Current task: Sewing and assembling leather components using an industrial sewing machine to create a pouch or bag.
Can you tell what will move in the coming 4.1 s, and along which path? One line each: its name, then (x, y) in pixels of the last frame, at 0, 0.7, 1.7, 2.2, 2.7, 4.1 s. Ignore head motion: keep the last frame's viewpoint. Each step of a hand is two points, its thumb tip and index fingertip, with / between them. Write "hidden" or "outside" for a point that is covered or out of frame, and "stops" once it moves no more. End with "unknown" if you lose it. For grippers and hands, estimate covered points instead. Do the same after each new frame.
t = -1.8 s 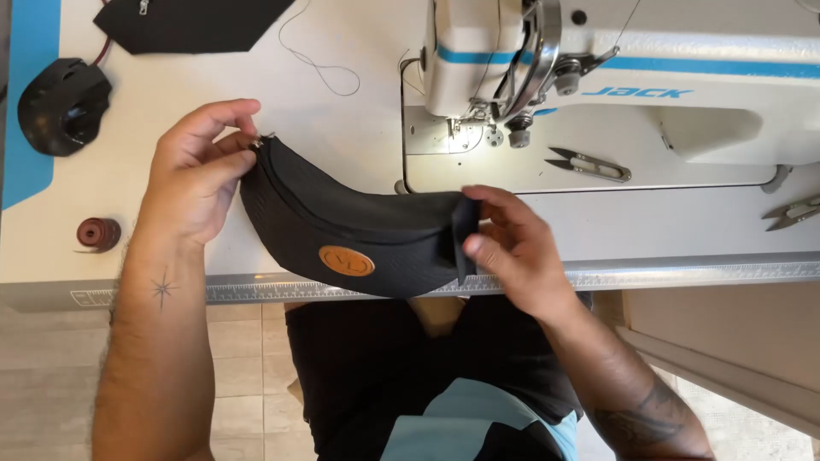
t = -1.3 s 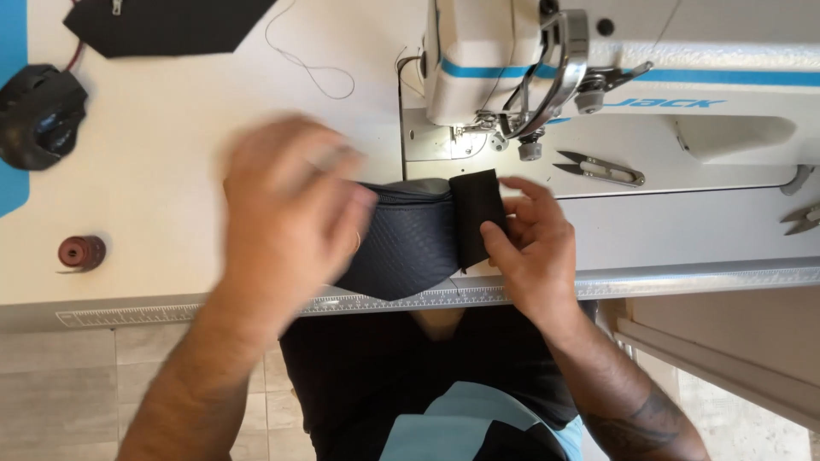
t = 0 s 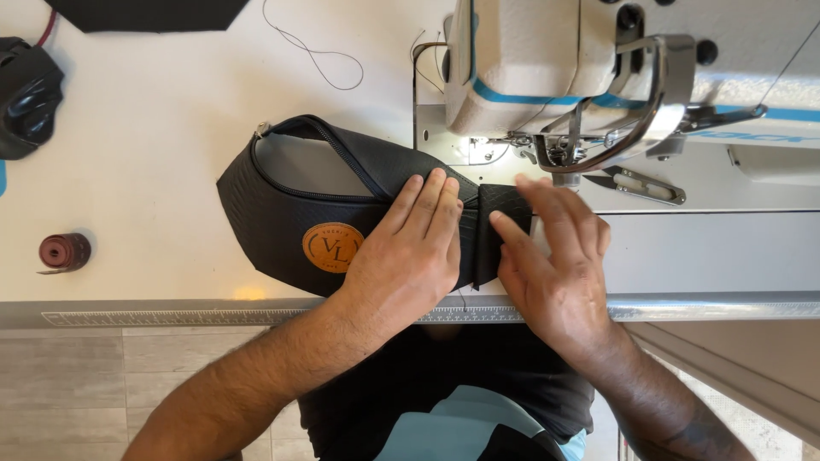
black leather pouch with orange logo: (365, 211) (365, 208) (347, 167) (348, 161) stops
left hand: (451, 219)/(459, 198) (458, 199)/(447, 217) (443, 158)/(444, 161) (433, 152)/(440, 159) (435, 155)/(435, 168) (442, 152)/(447, 164)
right hand: (513, 236)/(497, 217) (486, 279)/(486, 238) (491, 222)/(479, 182) (489, 220)/(477, 177) (487, 223)/(476, 179) (486, 220)/(473, 195)

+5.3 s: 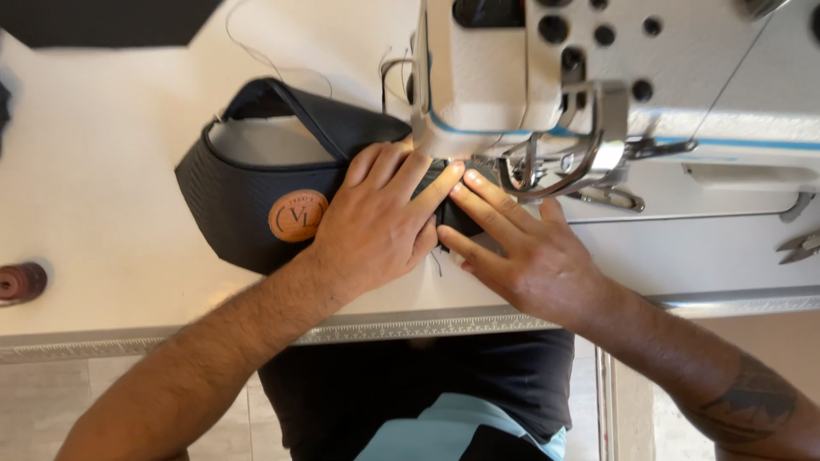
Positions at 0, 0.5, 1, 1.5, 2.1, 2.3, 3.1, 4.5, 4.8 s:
left hand: (432, 214)/(457, 168) (432, 211)/(452, 173) (431, 205)/(438, 178) (433, 206)/(438, 184) (434, 218)/(453, 174) (433, 219)/(454, 175) stops

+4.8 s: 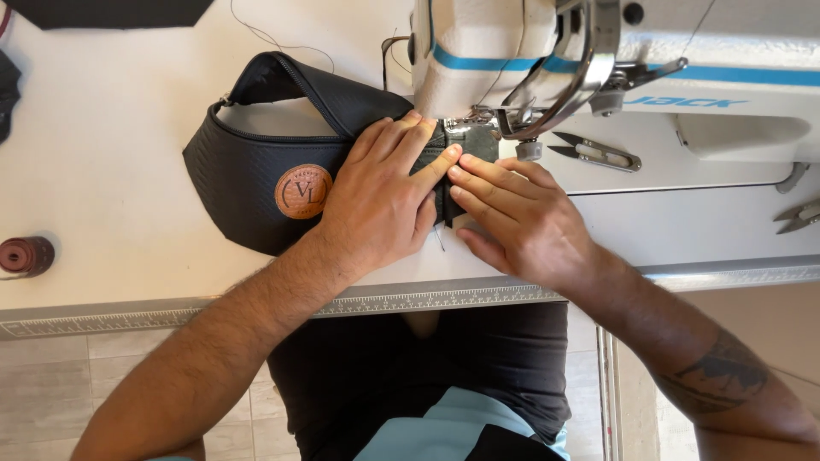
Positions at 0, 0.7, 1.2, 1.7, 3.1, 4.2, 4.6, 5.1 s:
black leather pouch with orange logo: (329, 159) (329, 152) (326, 151) (332, 152) (347, 141) stops
left hand: (433, 190)/(457, 148) (431, 181)/(457, 143) (440, 186)/(455, 137) (443, 207)/(440, 160) (408, 211)/(420, 187) (408, 184)/(405, 199) (426, 192)/(412, 193) (422, 188)/(414, 187)

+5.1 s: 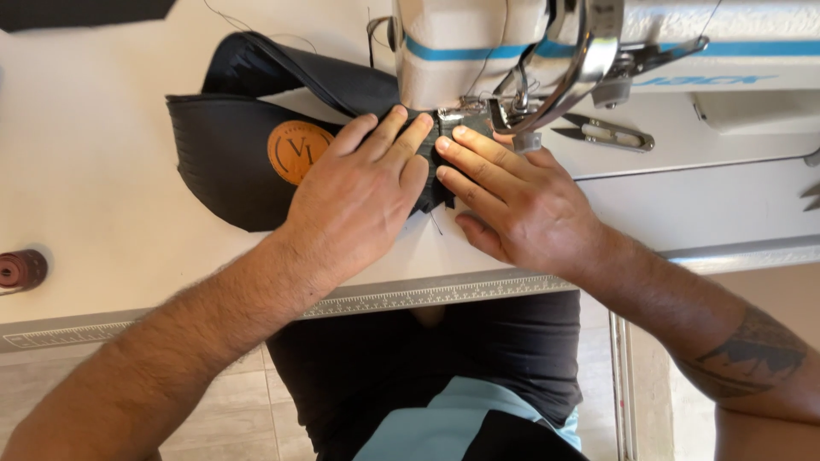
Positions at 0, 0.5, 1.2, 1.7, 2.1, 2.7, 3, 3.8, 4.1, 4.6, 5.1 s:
left hand: (411, 177)/(402, 177) (408, 173)/(402, 173) (412, 190)/(417, 176) (411, 197)/(420, 175) (407, 193)/(422, 170) (411, 196)/(416, 180) (411, 199)/(416, 181) (406, 189)/(416, 172) (411, 189)/(419, 172) (414, 187)/(431, 160) (416, 188)/(427, 160)
right hand: (451, 209)/(441, 169) (452, 209)/(440, 167) (459, 212)/(449, 171) (487, 187)/(500, 140) (477, 189)/(498, 134) (474, 190)/(499, 135) (466, 198)/(478, 158) (479, 197)/(488, 157) (457, 216)/(455, 180) (450, 211)/(443, 176) (451, 210)/(442, 174)

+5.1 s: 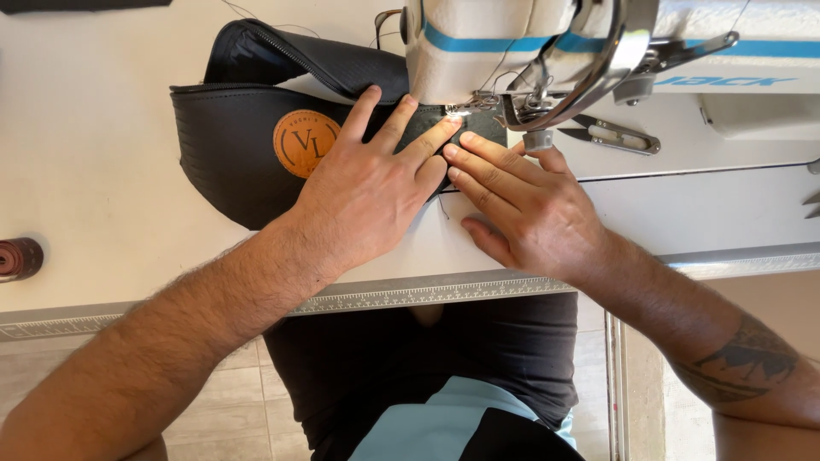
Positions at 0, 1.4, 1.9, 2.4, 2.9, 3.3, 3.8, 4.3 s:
left hand: (424, 185)/(436, 157) (420, 194)/(425, 174) (422, 195)/(425, 178) (421, 192)/(427, 172) (418, 188)/(428, 166) (424, 188)/(423, 173) (414, 183)/(415, 170) (416, 178)/(414, 163)
right hand: (460, 208)/(452, 170) (479, 192)/(509, 133) (482, 195)/(508, 141) (495, 194)/(505, 152) (491, 197)/(498, 157) (464, 209)/(464, 172) (454, 209)/(449, 166) (457, 202)/(449, 161)

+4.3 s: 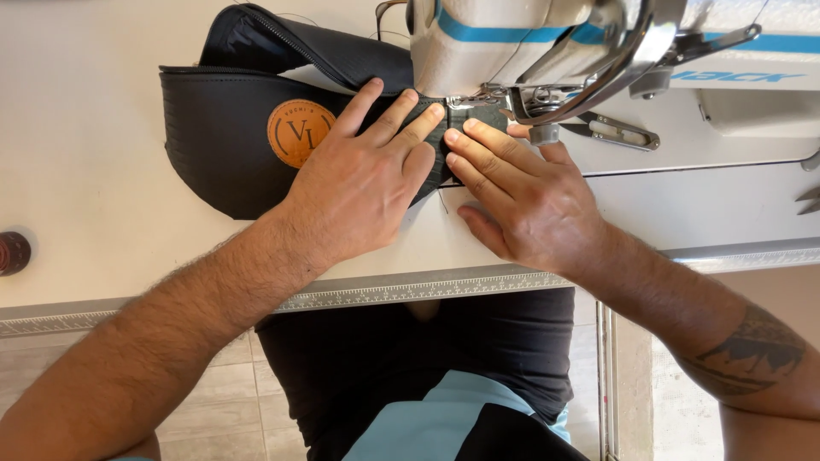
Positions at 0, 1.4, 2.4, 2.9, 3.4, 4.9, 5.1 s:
black leather pouch with orange logo: (325, 115) (320, 94) (324, 91) (323, 89) (322, 83) (321, 69) (319, 67)
left hand: (416, 175)/(414, 160) (401, 159)/(405, 146) (401, 154)/(404, 147) (406, 154)/(404, 143) (403, 146)/(404, 134) (397, 131)/(413, 100) (396, 129)/(407, 107)
right hand: (458, 199)/(450, 158) (455, 193)/(449, 145) (460, 199)/(447, 167) (455, 198)/(447, 166) (455, 196)/(446, 157) (456, 194)/(453, 147) (466, 185)/(461, 145)

